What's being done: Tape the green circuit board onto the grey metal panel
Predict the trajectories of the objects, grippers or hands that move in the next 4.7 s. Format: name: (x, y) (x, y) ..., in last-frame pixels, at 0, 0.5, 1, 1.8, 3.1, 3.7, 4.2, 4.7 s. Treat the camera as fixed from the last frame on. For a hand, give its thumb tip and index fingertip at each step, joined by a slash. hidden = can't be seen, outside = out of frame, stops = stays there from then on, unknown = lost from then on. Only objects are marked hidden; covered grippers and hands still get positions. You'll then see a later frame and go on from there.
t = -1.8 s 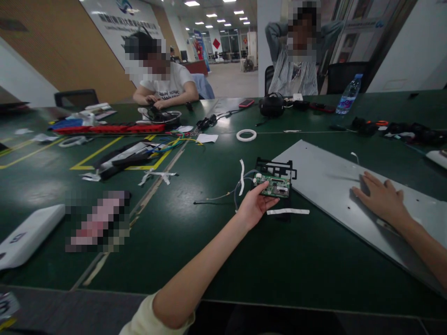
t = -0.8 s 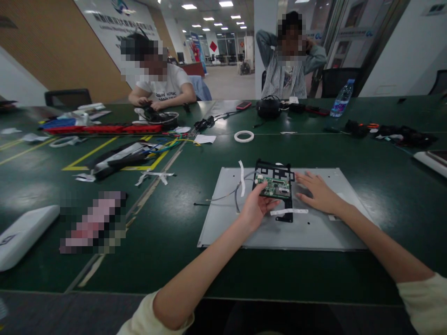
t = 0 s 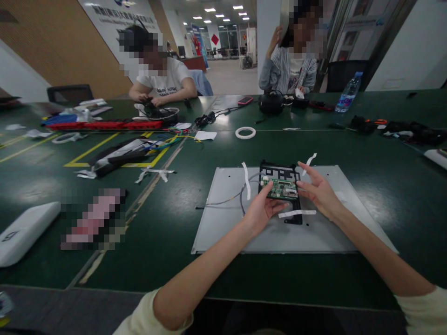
white tape strip: (309, 162) (317, 162) (314, 164) (329, 147) (344, 150) (340, 151) stops
white tape strip: (297, 213) (311, 213) (306, 217) (304, 216) (296, 213) stops
white tape strip: (247, 181) (254, 183) (252, 183) (250, 181) (252, 189) stops
left hand: (273, 184)/(280, 185) (288, 199)/(292, 224) (271, 181)/(274, 181) (278, 205)/(280, 187) (242, 179)/(235, 169) (258, 182)/(252, 161) (269, 201)/(269, 172) (269, 205)/(269, 175)
right hand: (298, 183)/(299, 163) (304, 184)/(307, 163) (301, 189)/(304, 167) (317, 182)/(317, 163) (326, 182)/(330, 164) (326, 184)/(330, 166) stops

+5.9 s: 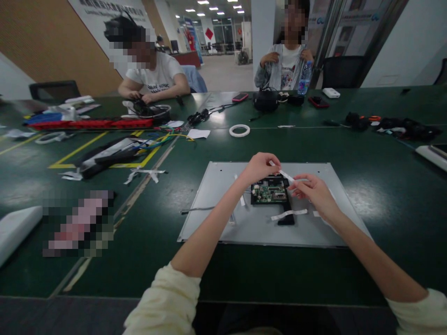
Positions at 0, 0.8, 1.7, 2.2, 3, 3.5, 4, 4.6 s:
white tape strip: (285, 175) (283, 179) (285, 179) (285, 179) (294, 187) (284, 180) stops
white tape strip: (289, 214) (289, 214) (289, 214) (289, 214) (289, 214) (290, 213) (290, 212) (295, 205)
left hand: (281, 169)/(281, 169) (273, 170)/(275, 169) (269, 171)/(269, 158) (262, 166)/(265, 156) (286, 178)/(286, 183) (283, 197)/(290, 198) (283, 201)/(289, 199) (297, 205)/(297, 211)
right hand: (294, 182)/(294, 179) (292, 183)/(294, 181) (300, 188)/(301, 188) (307, 189)/(306, 189) (301, 209)/(296, 207) (297, 216)/(298, 213) (298, 210)/(296, 206) (298, 204)/(294, 198)

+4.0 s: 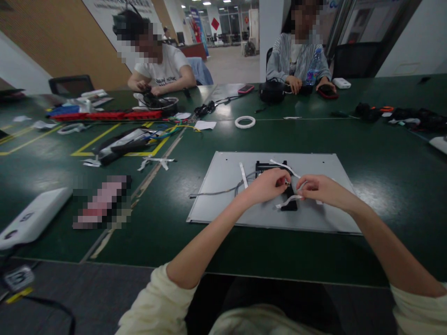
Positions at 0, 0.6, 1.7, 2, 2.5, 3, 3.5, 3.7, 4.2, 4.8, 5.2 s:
left hand: (284, 187)/(291, 185) (297, 189)/(297, 196) (285, 197)/(284, 204) (288, 200)/(285, 205) (285, 198)/(283, 204) (284, 200)/(283, 207) (289, 201)/(282, 210) (287, 202)/(283, 210) (285, 197)/(280, 204) (286, 200)/(278, 200) (282, 201)/(275, 198)
right hand: (299, 195)/(297, 192) (298, 188)/(295, 183) (301, 197)/(301, 198) stops

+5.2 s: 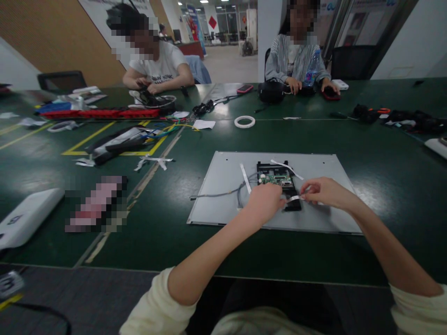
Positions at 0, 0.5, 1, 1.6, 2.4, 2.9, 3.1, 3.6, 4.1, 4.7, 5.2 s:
left hand: (285, 201)/(277, 198) (278, 200)/(273, 201) (234, 159)/(233, 157) (239, 167)/(242, 166) (241, 165)/(241, 157) (241, 170)/(243, 164) (241, 169)/(242, 163) (245, 173)/(249, 171) (244, 185)/(247, 172) (247, 172)/(246, 166) (235, 157)/(235, 153)
right hand: (304, 199)/(302, 197) (312, 197)/(315, 196) (303, 184)/(301, 182) (279, 208)/(270, 199) (277, 205)/(267, 194) (250, 217)/(244, 201) (246, 216)/(242, 200) (246, 216)/(241, 200) (246, 217)/(241, 206) (246, 234)/(236, 222) (248, 223)/(239, 201)

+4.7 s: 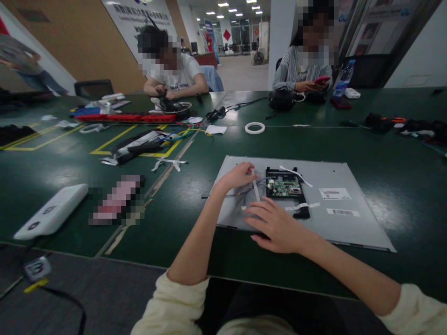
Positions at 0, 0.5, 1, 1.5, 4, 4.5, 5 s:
green circuit board in black bracket: (284, 187) (284, 187) (334, 176) (404, 181) (436, 179) (423, 166) (415, 157)
grey metal panel: (291, 198) (294, 197) (350, 193) (404, 193) (420, 173) stops
white tape strip: (297, 173) (297, 173) (351, 170) (430, 187) hidden hidden hidden
white tape strip: (303, 206) (303, 206) (341, 194) (398, 202) hidden hidden (423, 180)
white tape strip: (256, 188) (257, 180) (303, 162) (371, 159) hidden hidden (373, 139)
left hand: (258, 176)/(256, 169) (246, 160)/(246, 156) (249, 164)/(247, 157) (252, 169)/(250, 162) (257, 174)/(254, 168) stops
right hand: (255, 236)/(246, 223) (257, 226)/(249, 203) (289, 187)/(289, 174) (341, 169)/(348, 163) unknown

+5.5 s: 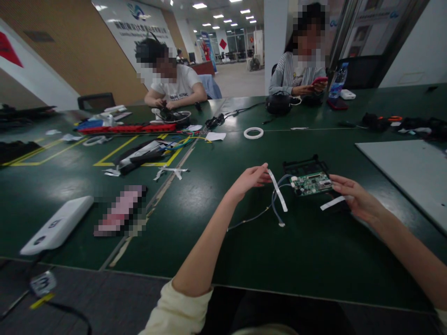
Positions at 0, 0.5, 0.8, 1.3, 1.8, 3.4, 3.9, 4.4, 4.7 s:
green circuit board in black bracket: (310, 181) (305, 181) (305, 182) (307, 179) (307, 178) (294, 178) (295, 179) (294, 179) (292, 173)
white tape strip: (332, 202) (323, 203) (326, 202) (328, 199) (328, 198) (310, 198) (311, 200) (310, 200) hidden
white tape strip: (277, 190) (272, 186) (271, 187) (273, 182) (273, 181) (262, 175) stops
left hand: (266, 165)/(272, 173) (273, 179)/(275, 176) (273, 179)/(275, 178) (273, 176)/(274, 173) (275, 176)/(274, 169) (289, 181)/(287, 178) stops

